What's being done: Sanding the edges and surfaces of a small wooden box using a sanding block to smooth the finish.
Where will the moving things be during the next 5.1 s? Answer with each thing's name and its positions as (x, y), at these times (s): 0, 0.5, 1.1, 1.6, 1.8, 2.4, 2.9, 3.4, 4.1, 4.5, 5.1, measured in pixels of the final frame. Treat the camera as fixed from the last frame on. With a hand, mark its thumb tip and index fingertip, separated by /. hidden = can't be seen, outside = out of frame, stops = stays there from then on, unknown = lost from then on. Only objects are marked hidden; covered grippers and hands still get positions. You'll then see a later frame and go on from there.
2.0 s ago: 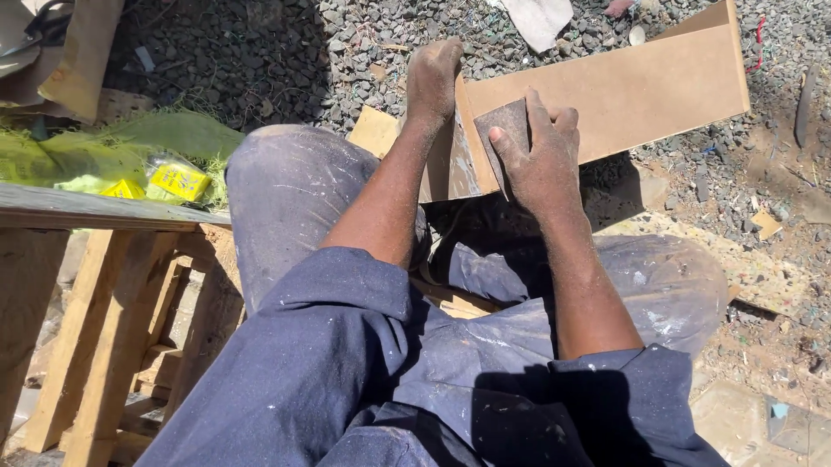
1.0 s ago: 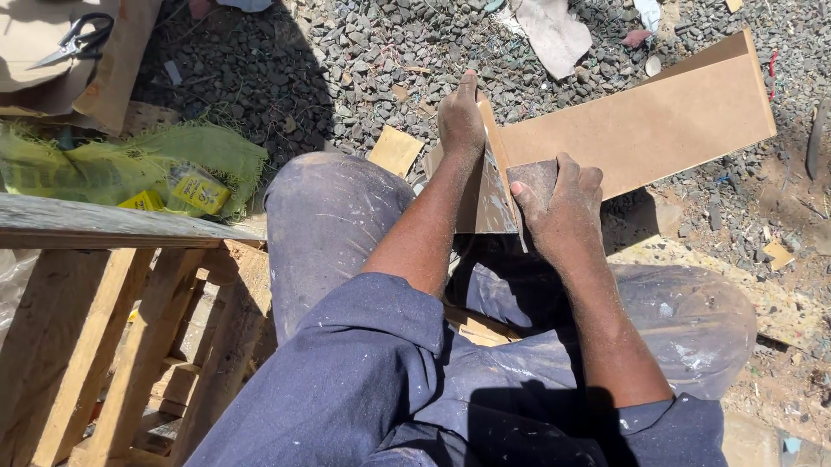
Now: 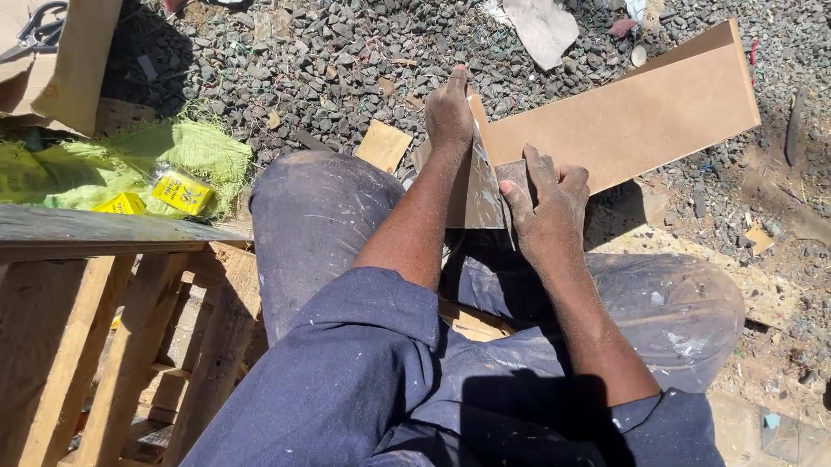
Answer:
dark sanding block: (518, 189) (526, 202) (513, 178) (499, 132) (517, 188) (521, 190) (502, 161) (487, 123) (496, 142) (497, 141) (504, 155)
left hand: (457, 68)/(466, 111) (467, 76)/(470, 119) (469, 79)/(473, 117) (469, 87)/(471, 119) (467, 85)/(469, 117) (459, 86)/(464, 122) (465, 90)/(468, 123) (460, 92)/(464, 123) (464, 93)/(462, 128) (464, 96)/(464, 130) (465, 91)/(466, 121)
right hand: (505, 184)/(529, 152) (511, 194)/(535, 166) (496, 176)/(519, 140) (482, 134)/(508, 98) (500, 189)/(524, 153) (502, 190)/(522, 157) (485, 168)/(506, 129) (469, 129)/(494, 89) (477, 148)/(500, 108) (479, 146)/(501, 107) (484, 161)/(510, 123)

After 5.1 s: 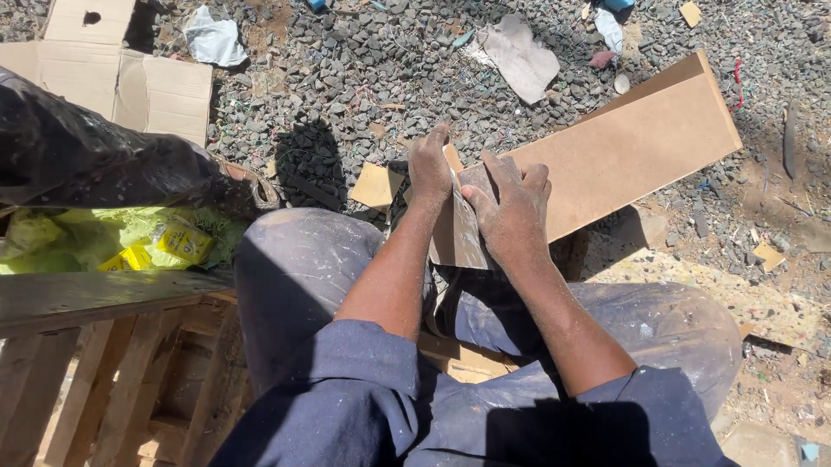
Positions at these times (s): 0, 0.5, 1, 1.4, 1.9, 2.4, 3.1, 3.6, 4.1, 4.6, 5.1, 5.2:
long open wooden box: (587, 166) (588, 165) (590, 167) (586, 170) (585, 165) (583, 165) (583, 164) (590, 171) (584, 172) (578, 157) (564, 149) (564, 149)
dark sanding block: (480, 187) (502, 228) (501, 227) (464, 129) (466, 127) (475, 170) (451, 121) (479, 213) (450, 147) (463, 129) (467, 114) (460, 115)
left hand: (442, 123)/(448, 150) (431, 115)/(446, 142) (442, 123)/(445, 152) (443, 128)/(448, 137) (446, 128)/(446, 112) (449, 113)/(457, 143) (455, 130)/(452, 146) (454, 129)/(465, 159) (467, 160)/(456, 148) (454, 126)/(461, 140) (440, 123)/(464, 151) (439, 123)/(463, 151)
right hand: (461, 194)/(484, 156) (484, 228)/(505, 192) (488, 232)/(500, 193) (455, 133)/(470, 95) (453, 131)/(468, 94) (460, 178)/(468, 137) (439, 120)/(455, 88) (459, 242)/(481, 183) (450, 170)/(459, 112) (467, 156)/(454, 112) (470, 117)/(461, 93) (461, 118)/(453, 96)

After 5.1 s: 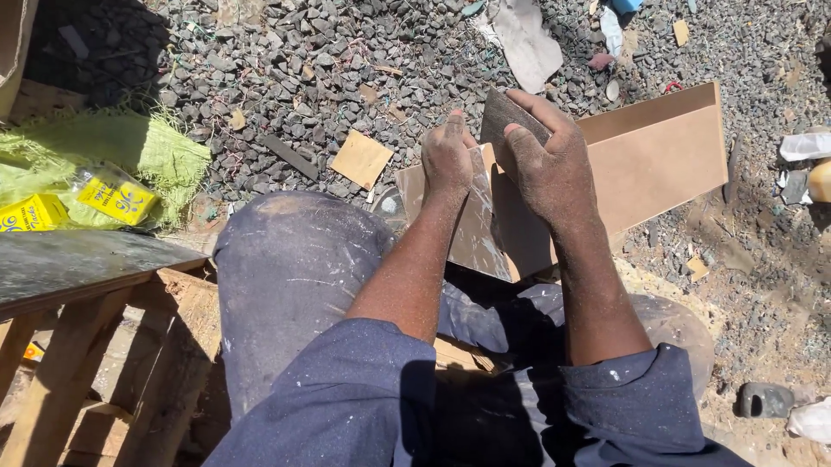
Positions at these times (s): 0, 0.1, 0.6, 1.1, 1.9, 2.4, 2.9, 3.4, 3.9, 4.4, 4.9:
long open wooden box: (590, 174) (588, 173) (593, 171) (594, 179) (599, 169) (604, 172) (608, 172) (600, 173) stops
dark sanding block: (508, 125) (495, 123) (478, 145) (486, 140) (535, 217) (540, 217) (540, 224) (513, 157) (510, 153) (514, 170) (519, 191)
left hand: (455, 118)/(477, 155) (454, 118)/(475, 154) (456, 117)/(470, 146) (470, 127)/(473, 153) (456, 117)/(466, 152) (479, 112)/(481, 150) (481, 114)/(479, 154) (475, 111)/(465, 152) stops
right hand: (513, 130)/(504, 98) (498, 128)/(490, 97) (487, 179)/(474, 136) (448, 204)/(463, 150) (510, 231)/(560, 190) (514, 231)/(571, 185) (521, 225)/(562, 189) (497, 148)/(528, 116) (493, 145)/(520, 115) (498, 166)/(527, 134) (499, 184)/(532, 156)

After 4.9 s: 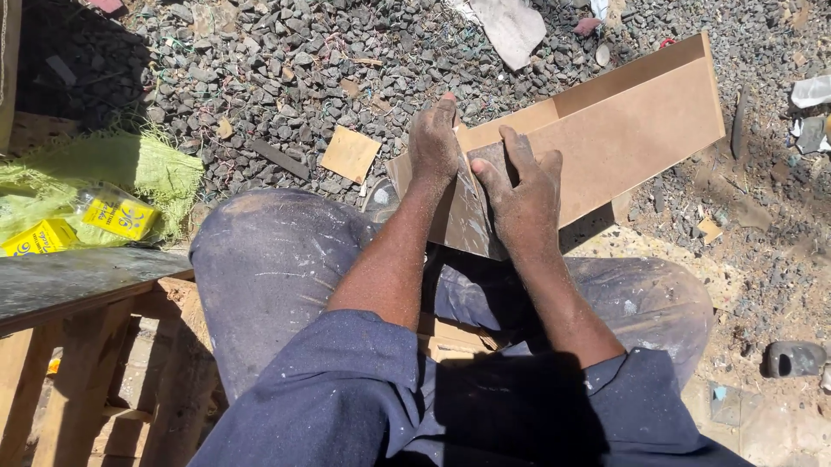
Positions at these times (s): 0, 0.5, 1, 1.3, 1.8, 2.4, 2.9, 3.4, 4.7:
dark sanding block: (492, 169) (514, 224) (517, 236) (460, 131) (469, 147) (470, 135) (510, 187) (520, 214) (514, 219)
right hand: (470, 164)/(504, 131) (499, 220)/(527, 187) (503, 237)/(527, 204) (444, 130)/(471, 90) (453, 143)/(482, 107) (458, 134)/(490, 99) (500, 175)/(527, 160) (511, 202)/(534, 185) (522, 198)/(539, 195)

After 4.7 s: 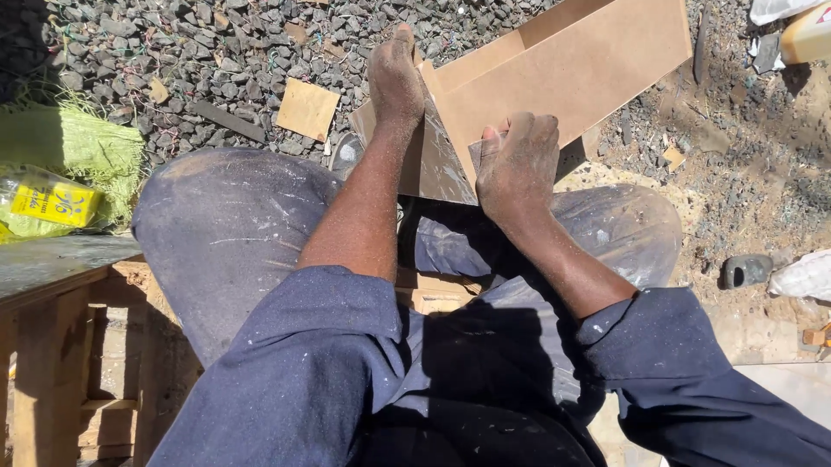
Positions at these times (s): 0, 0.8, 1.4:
dark sanding block: (480, 156) (420, 16) (420, 16)
left hand: (398, 28)/(408, 68) (418, 46)/(423, 71) (423, 70)/(423, 65)
right hand: (487, 132)/(503, 127) outside outside

